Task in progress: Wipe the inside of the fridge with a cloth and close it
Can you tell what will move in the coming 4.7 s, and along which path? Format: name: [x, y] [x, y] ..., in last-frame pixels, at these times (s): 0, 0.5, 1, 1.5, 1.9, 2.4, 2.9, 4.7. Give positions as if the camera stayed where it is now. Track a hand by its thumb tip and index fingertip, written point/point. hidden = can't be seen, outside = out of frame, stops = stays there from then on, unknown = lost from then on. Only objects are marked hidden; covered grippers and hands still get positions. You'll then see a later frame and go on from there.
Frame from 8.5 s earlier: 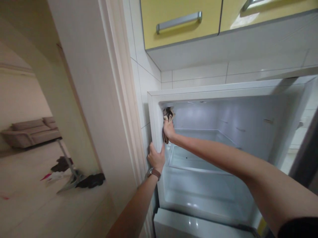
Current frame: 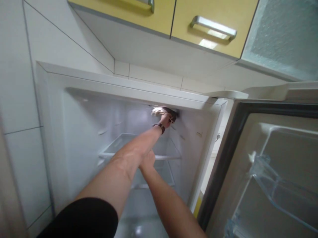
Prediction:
grey-brown patterned cloth: [164, 112] [135, 108] [153, 125] [171, 142] [148, 138] [138, 141] [133, 141] hidden
white upper fridge door: [271, 169] [271, 169] [271, 169] [271, 169] [271, 169] [271, 169] [271, 169] outside
left hand: [175, 111]/[175, 110] [147, 104]/[147, 105] unknown

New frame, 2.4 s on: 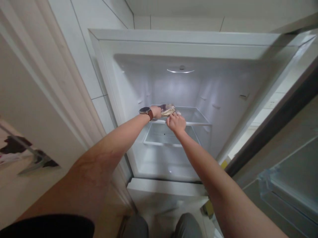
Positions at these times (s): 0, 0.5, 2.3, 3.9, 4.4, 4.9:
grey-brown patterned cloth: [167, 110] [163, 110] outside outside outside outside
white upper fridge door: [286, 175] [286, 175] outside hidden hidden [251, 141]
left hand: [160, 119]/[161, 116] [155, 118]/[159, 114] outside outside outside outside
right hand: [169, 118]/[170, 118] [169, 118]/[170, 119] outside unknown

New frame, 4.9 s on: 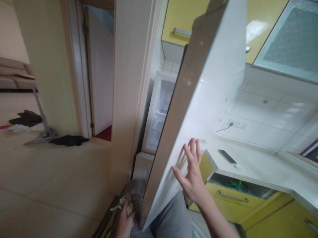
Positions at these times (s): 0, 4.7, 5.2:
grey-brown patterned cloth: [131, 206] [175, 184] [210, 149]
white upper fridge door: [201, 112] [180, 121] [180, 121]
left hand: [134, 211]/[133, 199] [175, 179]/[177, 183] [187, 126]/[189, 122]

